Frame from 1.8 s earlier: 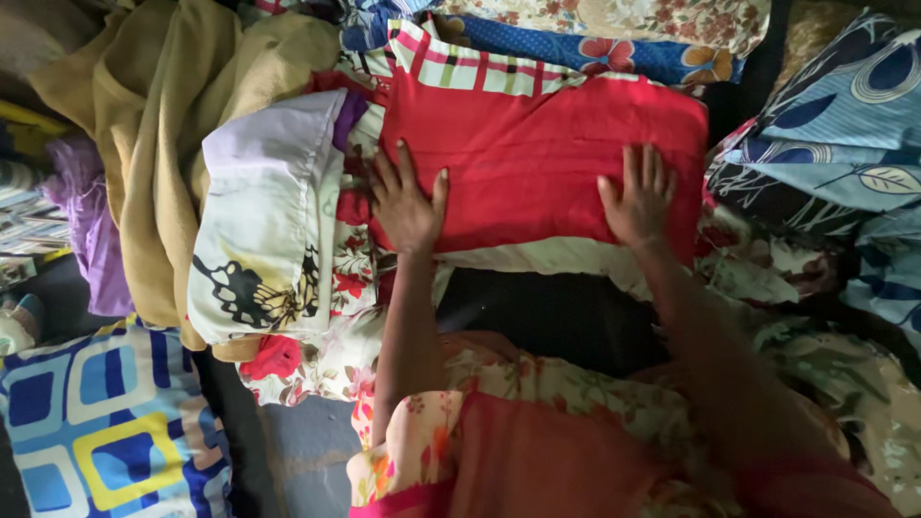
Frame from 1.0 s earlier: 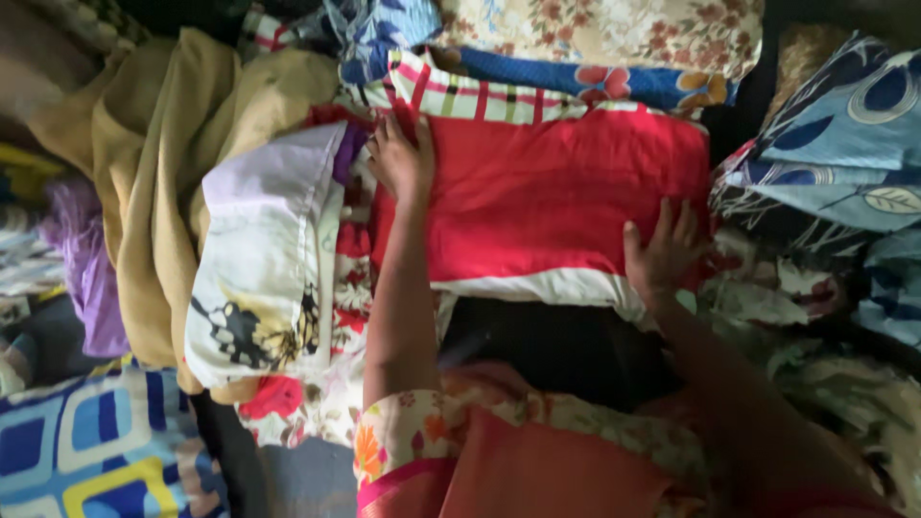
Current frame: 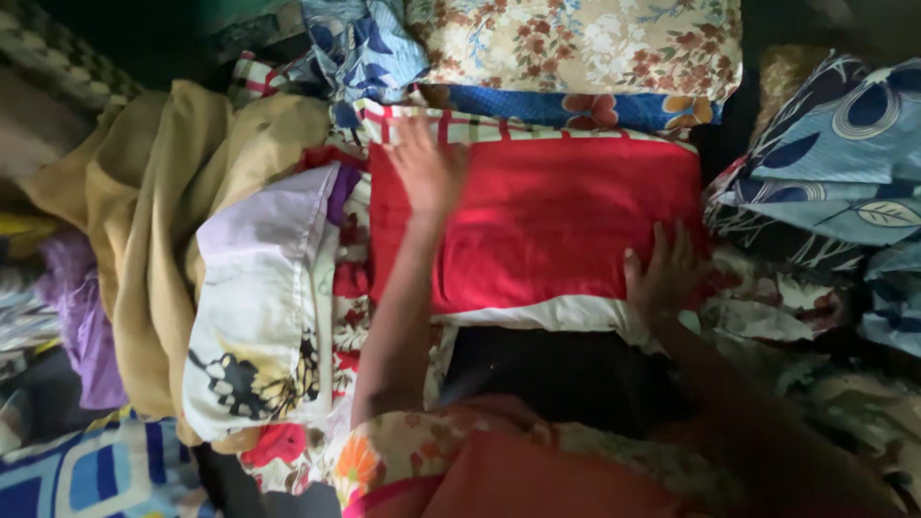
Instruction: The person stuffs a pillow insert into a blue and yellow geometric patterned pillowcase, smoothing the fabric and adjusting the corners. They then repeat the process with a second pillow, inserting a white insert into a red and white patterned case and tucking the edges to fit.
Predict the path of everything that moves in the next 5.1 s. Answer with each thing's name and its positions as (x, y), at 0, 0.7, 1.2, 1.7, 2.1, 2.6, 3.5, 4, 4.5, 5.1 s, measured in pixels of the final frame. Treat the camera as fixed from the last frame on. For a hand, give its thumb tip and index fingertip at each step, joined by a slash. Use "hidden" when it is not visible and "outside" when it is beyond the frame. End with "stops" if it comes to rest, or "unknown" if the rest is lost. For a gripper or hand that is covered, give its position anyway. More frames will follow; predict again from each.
red and white pillow: (535, 219) (539, 195) (554, 193) (578, 197) (333, 201) outside stops
beige floral pillow: (578, 43) (578, 43) (578, 43) (578, 43) (578, 43) (578, 43) (578, 43) (588, 40) (638, 72) (678, 222)
left hand: (463, 140)/(417, 110) (406, 237)/(358, 225) (458, 249)/(394, 239) (485, 247)/(451, 220) (193, 484)/(100, 503) outside (541, 331)/(490, 259) (543, 329)/(490, 257) (545, 319)/(491, 250) (476, 285)/(477, 263)
right hand: (628, 254)/(660, 226) (647, 244)/(691, 228) (669, 244)/(703, 236) (666, 262)/(680, 238) (518, 247)/(521, 180) (327, 386)/(297, 336) (566, 125)/(570, 124) (615, 32)/(606, 42) (826, 21)/(816, 20) (713, 261)/(707, 270)

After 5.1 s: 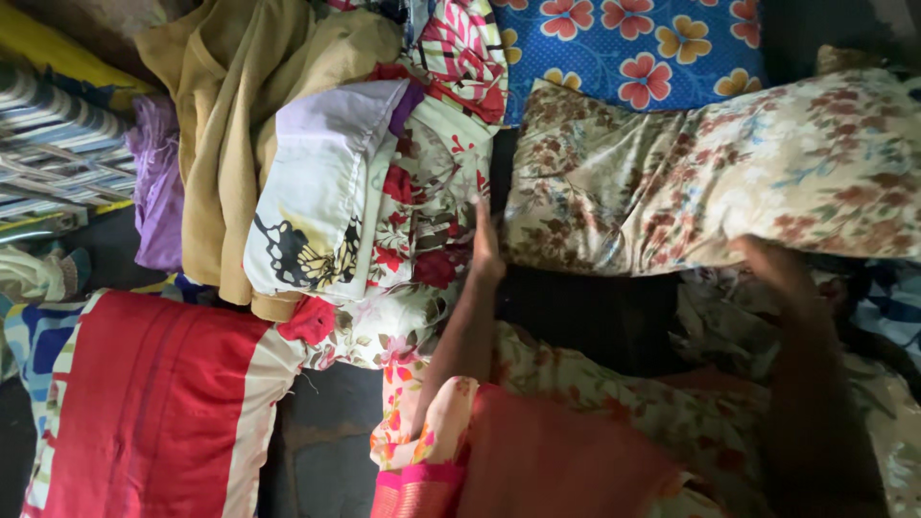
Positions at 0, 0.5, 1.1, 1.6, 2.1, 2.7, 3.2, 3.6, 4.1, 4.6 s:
beige floral pillow: (705, 176) (675, 160) (641, 167) stops
lavender and white butterfly pillowcase: (324, 187) (324, 187) (327, 182) (298, 61) (298, 131) stops
white pillowcase with red flowers: (424, 201) (424, 201) (424, 201) (428, 115) (468, 149) (483, 148) (511, 143) (527, 158) (522, 170) (534, 47)
white pillowcase with red flowers: hidden hidden hidden (370, 103) (373, 171) stops
left hand: (511, 210)/(514, 198) (489, 209)/(478, 181) (388, 183)/(343, 144) (320, 113)/(285, 83) (305, 202)/(260, 212) (509, 201)/(503, 190) (573, 236)/(564, 179) (593, 238)/(601, 218) (520, 190)/(506, 158) (476, 41)/(454, 10)
right hand: (732, 234)/(725, 245) (697, 265)/(720, 263) (617, 227)/(624, 182) (600, 250)/(627, 178) (605, 233)/(623, 175) (617, 220)/(629, 178) (605, 238)/(627, 176) (605, 231)/(624, 177) (616, 220)/(632, 176) (598, 244)/(626, 175)

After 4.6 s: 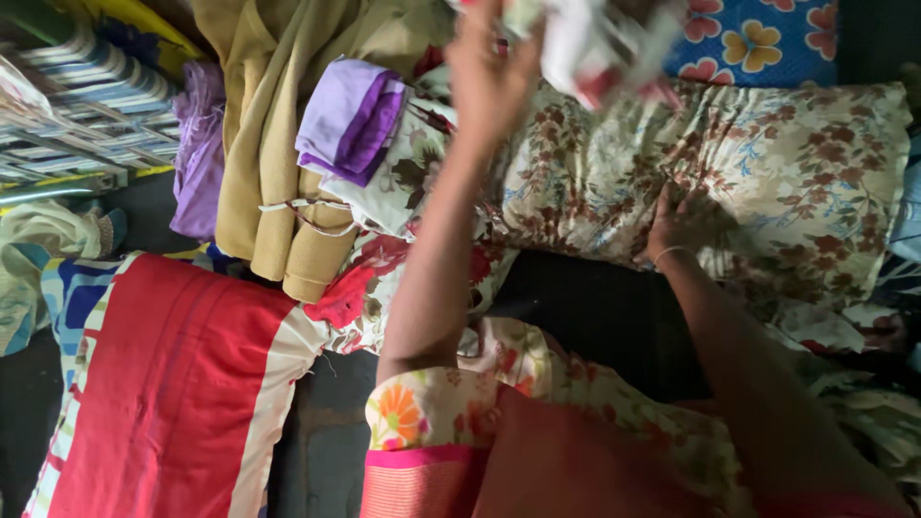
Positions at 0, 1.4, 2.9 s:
white pillowcase with red flowers: (597, 40) hidden (334, 42)
white pillowcase with red flowers: (406, 173) (424, 93) (567, 115)
left hand: (536, 30)/outside (299, 83)/(318, 60) (322, 192)/(332, 179)
right hand: (632, 252)/(670, 182) (630, 257)/(666, 180) (833, 40)/(810, 36)

